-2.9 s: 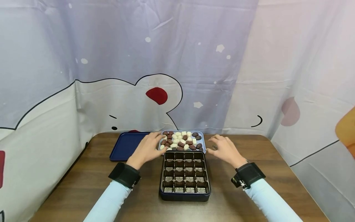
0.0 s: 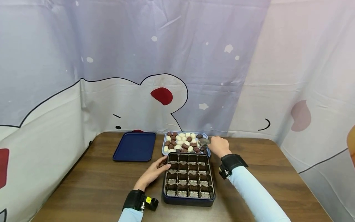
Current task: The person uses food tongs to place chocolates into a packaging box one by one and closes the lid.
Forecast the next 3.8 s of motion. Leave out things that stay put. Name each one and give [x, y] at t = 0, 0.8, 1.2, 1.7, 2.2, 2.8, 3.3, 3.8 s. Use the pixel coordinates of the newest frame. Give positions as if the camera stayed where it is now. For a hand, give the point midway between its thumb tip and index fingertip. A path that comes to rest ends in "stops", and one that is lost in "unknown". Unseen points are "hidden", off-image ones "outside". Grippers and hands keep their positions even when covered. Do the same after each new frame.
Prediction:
metal food tongs: [206, 143] [202, 143] [204, 144] [204, 139] [187, 148] [183, 153] [193, 143] [209, 144]
square white chocolate: [199, 142] [198, 143] hidden hidden hidden [173, 160] stops
right hand: [213, 147] [209, 146] [211, 147] [211, 144] [193, 153] [190, 159] [199, 146] [216, 148]

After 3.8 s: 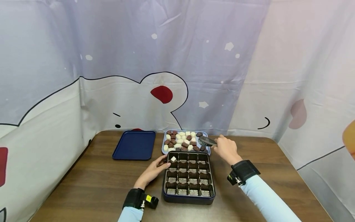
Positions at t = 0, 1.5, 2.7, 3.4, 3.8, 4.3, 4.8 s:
metal food tongs: [210, 142] [210, 143] [193, 153] [213, 148] [212, 149] [211, 149] [211, 143]
dark oval chocolate: [202, 148] [202, 145] [184, 158] [183, 161] stops
right hand: [216, 147] [217, 149] [199, 156] [219, 151] [219, 153] [219, 153] [217, 148]

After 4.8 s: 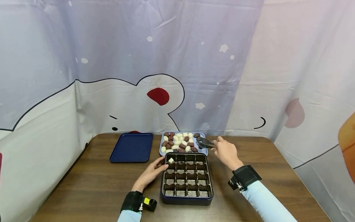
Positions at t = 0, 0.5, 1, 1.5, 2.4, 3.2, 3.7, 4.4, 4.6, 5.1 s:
metal food tongs: [208, 144] [203, 146] [202, 153] [204, 144] [204, 149] [203, 147] [204, 147] [210, 149] [210, 152] [208, 149]
dark oval chocolate: [194, 149] [193, 148] [192, 159] [190, 162] stops
dark rounded chocolate: hidden hidden hidden hidden hidden [196, 148] [198, 148] [200, 150] [200, 155] [200, 162]
right hand: [215, 148] [209, 148] [207, 154] [210, 146] [209, 152] [209, 152] [211, 152] [216, 151] [217, 155] [215, 152]

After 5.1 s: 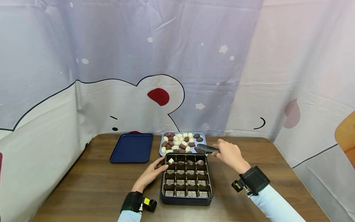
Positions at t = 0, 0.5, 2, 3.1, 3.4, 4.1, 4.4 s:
metal food tongs: [208, 149] [208, 144] [202, 146] [188, 155] [185, 161] [193, 149] [198, 146]
brown rectangular chocolate: [191, 144] [191, 144] [192, 146] [174, 155] [171, 164] [171, 170] [171, 170]
right hand: [215, 152] [215, 148] [208, 149] [196, 155] [193, 162] [199, 151] [204, 147]

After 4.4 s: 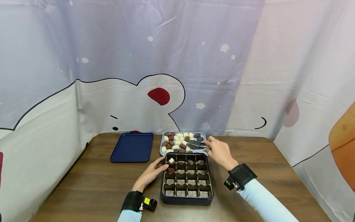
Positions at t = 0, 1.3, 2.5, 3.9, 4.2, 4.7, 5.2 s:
metal food tongs: [199, 146] [198, 145] [202, 147] [192, 160] [196, 152] [204, 139] [199, 147]
dark rounded chocolate: hidden hidden [196, 150] [181, 168] [181, 172] stops
right hand: [204, 147] [203, 148] [210, 150] [198, 160] [201, 153] [209, 141] [206, 150]

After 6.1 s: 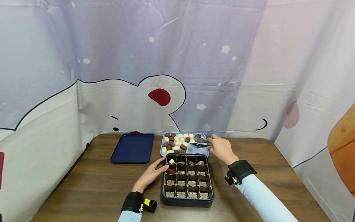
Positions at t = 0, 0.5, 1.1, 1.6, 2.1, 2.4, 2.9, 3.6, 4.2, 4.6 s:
metal food tongs: [202, 144] [202, 152] [202, 166] [203, 159] [210, 144] [208, 142] [205, 140] [208, 145] [214, 148] [215, 161]
oval white chocolate: [192, 142] [190, 152] [191, 172] stops
dark oval chocolate: [200, 140] [200, 140] [200, 140] [200, 140] [200, 140] [200, 140] [200, 140] [198, 145] [200, 150] [202, 163]
right hand: [209, 145] [209, 152] [213, 166] [211, 159] [219, 145] [217, 143] [213, 143] [215, 147] [222, 149] [224, 160]

